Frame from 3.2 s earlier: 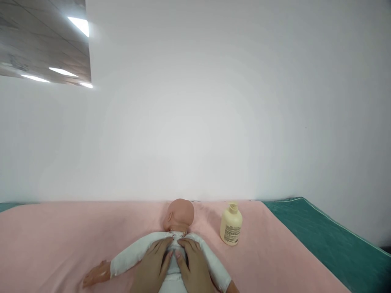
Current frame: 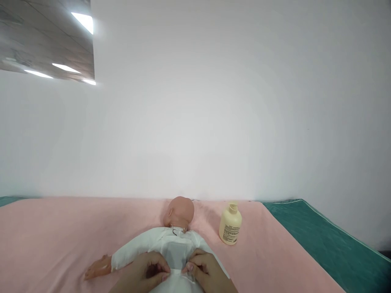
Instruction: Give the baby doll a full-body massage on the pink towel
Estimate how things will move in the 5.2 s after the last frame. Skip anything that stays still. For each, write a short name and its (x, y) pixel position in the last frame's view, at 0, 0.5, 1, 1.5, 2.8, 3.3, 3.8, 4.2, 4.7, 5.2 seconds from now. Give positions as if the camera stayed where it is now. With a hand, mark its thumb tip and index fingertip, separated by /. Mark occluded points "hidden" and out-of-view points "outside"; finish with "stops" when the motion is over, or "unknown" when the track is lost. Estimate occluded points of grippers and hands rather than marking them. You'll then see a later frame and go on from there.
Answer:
left hand: (164, 272)/(167, 275) (174, 254)/(176, 257) (171, 243)/(174, 248) (170, 245)/(175, 243) unknown
right hand: (186, 261)/(181, 274) (189, 245)/(182, 255) (184, 245)/(178, 250) (183, 245)/(177, 246) unknown

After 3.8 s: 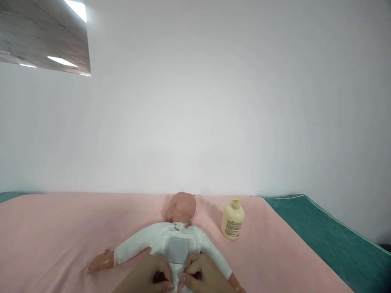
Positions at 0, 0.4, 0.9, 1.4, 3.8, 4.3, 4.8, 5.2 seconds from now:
left hand: (168, 283)/(169, 286) (168, 273)/(170, 279) (173, 261)/(174, 267) (169, 246)/(172, 237) unknown
right hand: (180, 275)/(176, 287) (181, 261)/(178, 279) (183, 251)/(180, 269) (187, 247)/(182, 236) unknown

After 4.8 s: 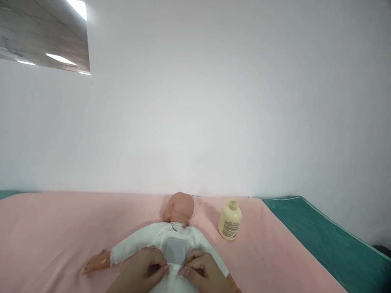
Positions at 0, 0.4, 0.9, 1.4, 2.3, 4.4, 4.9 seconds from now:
left hand: (166, 266)/(164, 277) (167, 261)/(166, 272) (169, 248)/(169, 257) (168, 241)/(172, 239) (168, 242)/(173, 231) (169, 288)/(169, 289) (171, 264)/(169, 277)

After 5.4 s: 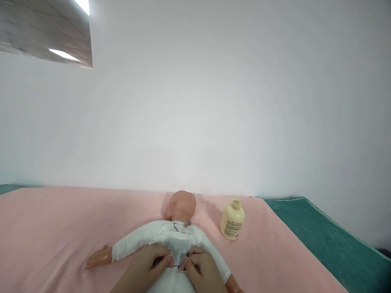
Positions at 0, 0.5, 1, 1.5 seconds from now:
left hand: (171, 255)/(168, 270) (171, 246)/(175, 236) (171, 243)/(175, 238) (169, 244)/(174, 234)
right hand: (183, 255)/(178, 272) (187, 248)/(181, 238) (184, 249)/(178, 239) (180, 250)/(178, 236)

